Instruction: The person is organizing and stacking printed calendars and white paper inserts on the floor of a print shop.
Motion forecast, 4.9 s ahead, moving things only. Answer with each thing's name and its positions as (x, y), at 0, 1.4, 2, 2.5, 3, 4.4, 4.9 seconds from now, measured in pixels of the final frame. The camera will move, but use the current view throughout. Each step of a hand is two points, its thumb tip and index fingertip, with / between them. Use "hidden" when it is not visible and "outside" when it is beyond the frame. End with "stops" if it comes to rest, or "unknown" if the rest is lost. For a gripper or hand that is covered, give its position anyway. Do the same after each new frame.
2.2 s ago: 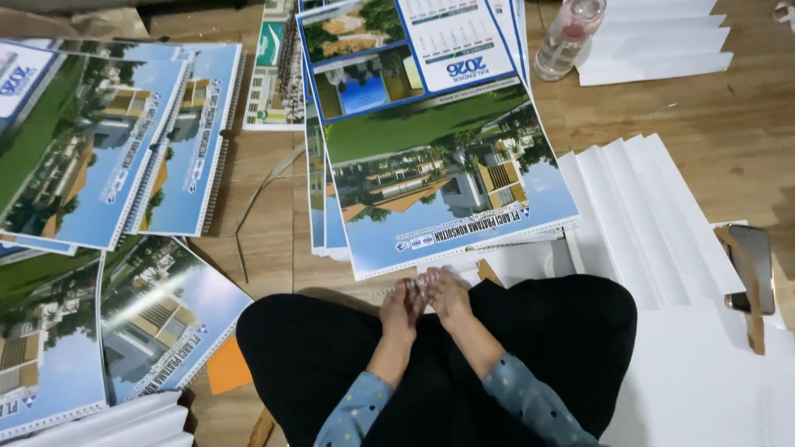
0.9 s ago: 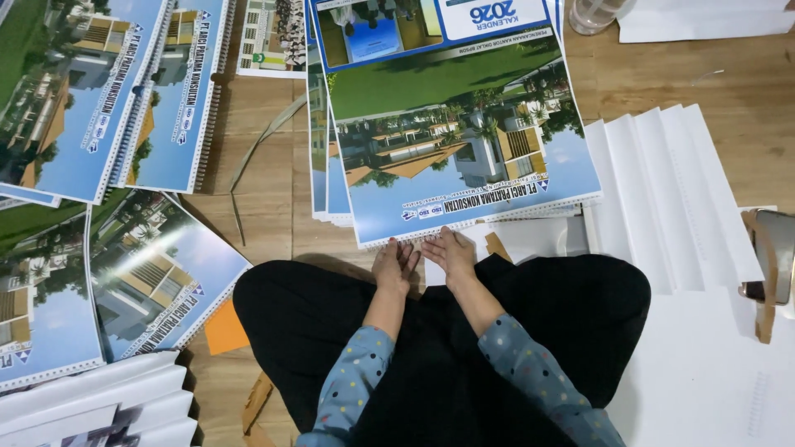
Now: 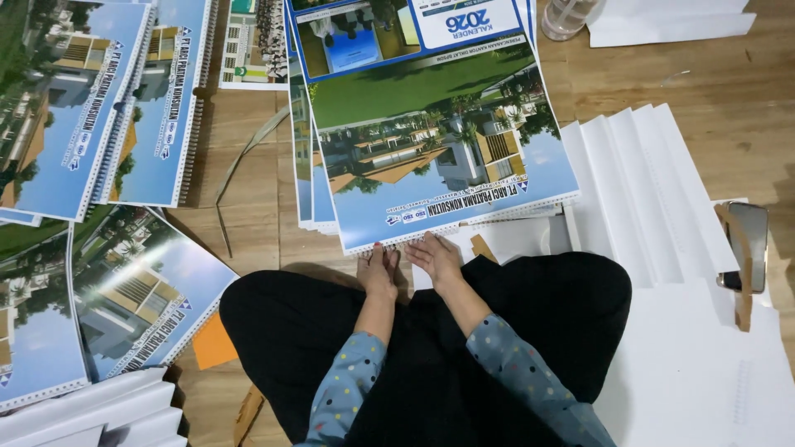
white spiral binding coil: (397, 245) (403, 238) (404, 240) (404, 243) (405, 242) (413, 248) (412, 248)
left hand: (376, 239)/(374, 248) (361, 246)/(355, 248) (361, 246)/(351, 247) (363, 249)/(351, 251) (366, 245)/(354, 258) (390, 253)/(364, 244) (383, 251)/(367, 252)
right hand: (428, 232)/(426, 235) (445, 227)/(447, 229) (432, 233)/(443, 229) (438, 226)/(443, 235) (447, 223)/(453, 234) (457, 227)/(463, 234) (448, 230)/(449, 241)

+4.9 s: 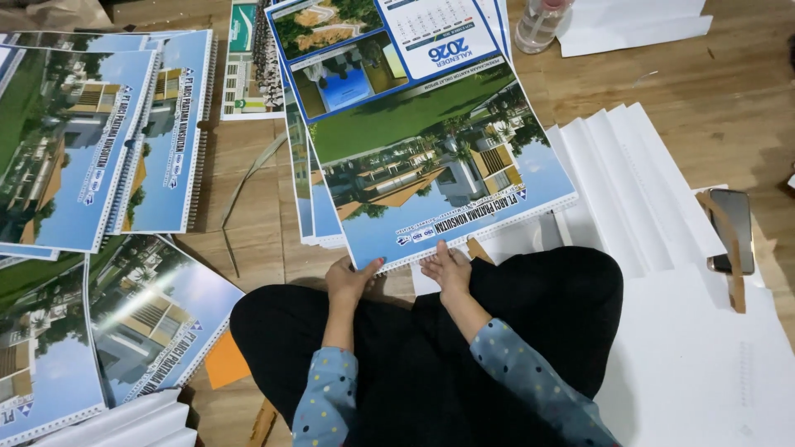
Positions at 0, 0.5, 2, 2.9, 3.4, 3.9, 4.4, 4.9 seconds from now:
2026 wall calendar: (417, 122) (416, 118) outside (93, 165) stops
2026 wall calendar: hidden hidden (314, 112) (394, 103) (406, 101) (415, 100) (414, 101) (419, 95)
white spiral binding coil: (407, 260) (412, 260) (29, 229) hidden hidden hidden hidden hidden
left hand: (379, 263)/(365, 266) (384, 268)/(367, 265) outside (332, 220)/(316, 195) (385, 239)/(389, 207) (385, 238)/(392, 211) (396, 238)/(397, 202) (447, 218)/(454, 192)
right hand: (440, 240)/(443, 251) (465, 226)/(463, 236) (138, 163)/(149, 119) (525, 219)/(540, 202) (530, 201)/(536, 203) (533, 198)/(532, 202) (532, 160)/(529, 167) (508, 170)/(516, 157)

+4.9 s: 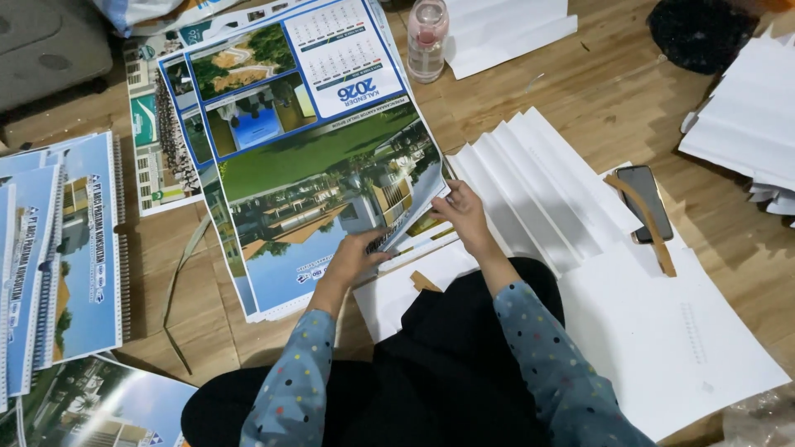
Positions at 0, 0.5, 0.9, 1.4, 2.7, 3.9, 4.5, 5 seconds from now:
2026 wall calendar: (323, 155) (319, 155) (319, 157) (321, 158) (344, 214) (288, 138) (302, 172) (301, 183)
left hand: (389, 257)/(390, 230) (391, 258)/(391, 238) (377, 243)/(377, 232) (355, 230)/(358, 217) (257, 257)/(250, 264) (196, 243)/(168, 244) (218, 260)/(196, 250) (231, 278)/(221, 279)
right hand: (433, 199)/(439, 185) (436, 224)/(453, 204) (457, 227)/(460, 221) (457, 229)/(465, 230) (418, 192)/(443, 190) (438, 190)/(453, 166) (417, 173)/(428, 149) (501, 170)/(507, 157)

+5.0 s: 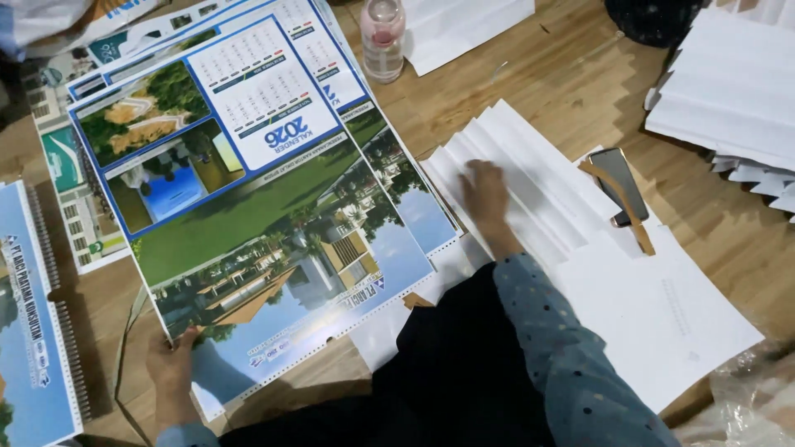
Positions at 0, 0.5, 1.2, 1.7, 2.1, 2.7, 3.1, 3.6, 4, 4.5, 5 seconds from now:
white spiral binding coil: hidden (537, 194) (431, 249) (363, 340) (350, 352) (334, 360) (350, 344) (373, 313) (378, 310) stops
left hand: (192, 332)/(181, 334) (239, 348)/(219, 336) (385, 365)/(391, 352) (358, 348)/(356, 340) (340, 354)/(322, 345) (350, 346)/(349, 342) (353, 342)/(353, 336) (350, 325)/(354, 325) (354, 324)/(357, 327) (356, 319)/(360, 324) (351, 319)/(354, 329)
right hand: (465, 180)/(470, 167) (527, 197)/(539, 200) (434, 214)/(424, 242) (374, 296)/(365, 314) (362, 321)/(362, 325) (394, 324)/(409, 308) (385, 309)/(388, 307) (396, 289)/(399, 297) (400, 286)/(406, 294) stops

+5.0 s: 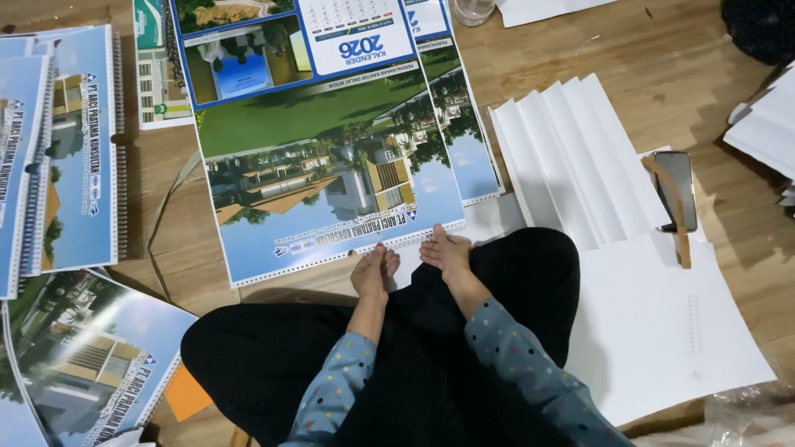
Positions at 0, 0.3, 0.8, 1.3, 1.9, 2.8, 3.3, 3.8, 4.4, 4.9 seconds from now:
2026 wall calendar: (317, 122) (315, 119) (317, 118) (321, 115) (326, 118) (323, 118) (318, 116) (318, 114) (318, 118) (335, 114)
white spiral binding coil: (410, 240) (408, 239) (409, 239) (411, 238) (416, 236) (420, 232) (420, 234) (419, 234) (417, 235) (454, 206)
left hand: (379, 243)/(380, 253) (373, 245)/(369, 257) (373, 244)/(365, 254) (389, 239)/(371, 251) (370, 239)/(358, 256) (366, 240)/(359, 254) (367, 245)/(358, 257) (356, 250)/(355, 256) (356, 247)/(354, 255) (334, 249)/(335, 253)
right hand: (438, 224)/(435, 238) (439, 223)/(435, 236) (436, 224)/(439, 236) (428, 234)/(443, 233) (430, 226)/(445, 232) (458, 222)/(452, 218) (455, 223)/(461, 220) (461, 220)/(468, 220) (460, 220)/(465, 223) (503, 181)/(510, 181)

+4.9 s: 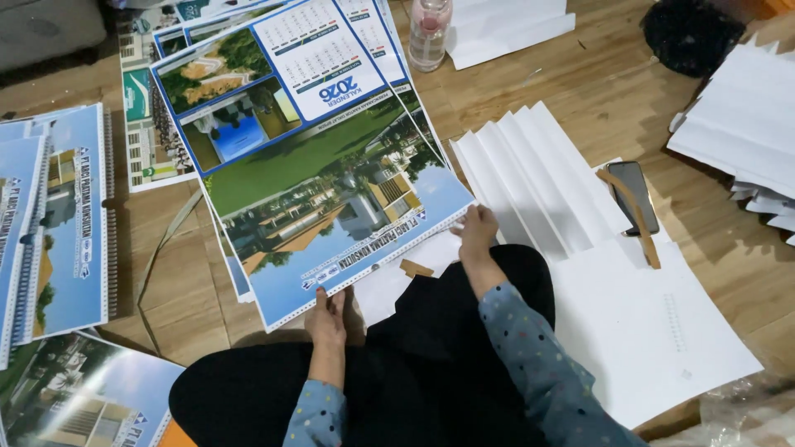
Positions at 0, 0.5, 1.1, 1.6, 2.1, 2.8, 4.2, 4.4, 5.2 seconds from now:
2026 wall calendar: (311, 161) (328, 144) (316, 137) (316, 141) (307, 141) (295, 155) (295, 155) (300, 158) (303, 157)
white spiral binding coil: (429, 233) (450, 212) (445, 211) (433, 223) (431, 226) stops
white spiral binding coil: hidden hidden hidden hidden (564, 147) (284, 335) (320, 305) (323, 303) (335, 292)
left hand: (320, 287)/(321, 292) (326, 293)/(327, 296) (299, 306)/(296, 302) (290, 309)/(294, 307) (296, 311)/(302, 311) (309, 322)/(315, 314) (307, 310)/(312, 315) (307, 309)/(312, 314) (306, 303)/(313, 310)
right hand: (471, 207)/(479, 206) (495, 184)/(493, 187) (558, 173)/(568, 172) (555, 194)/(580, 191) (576, 166)/(581, 166) (339, 320)/(336, 317) (362, 276)/(361, 278) (359, 273)/(361, 276) (357, 272)/(371, 275)

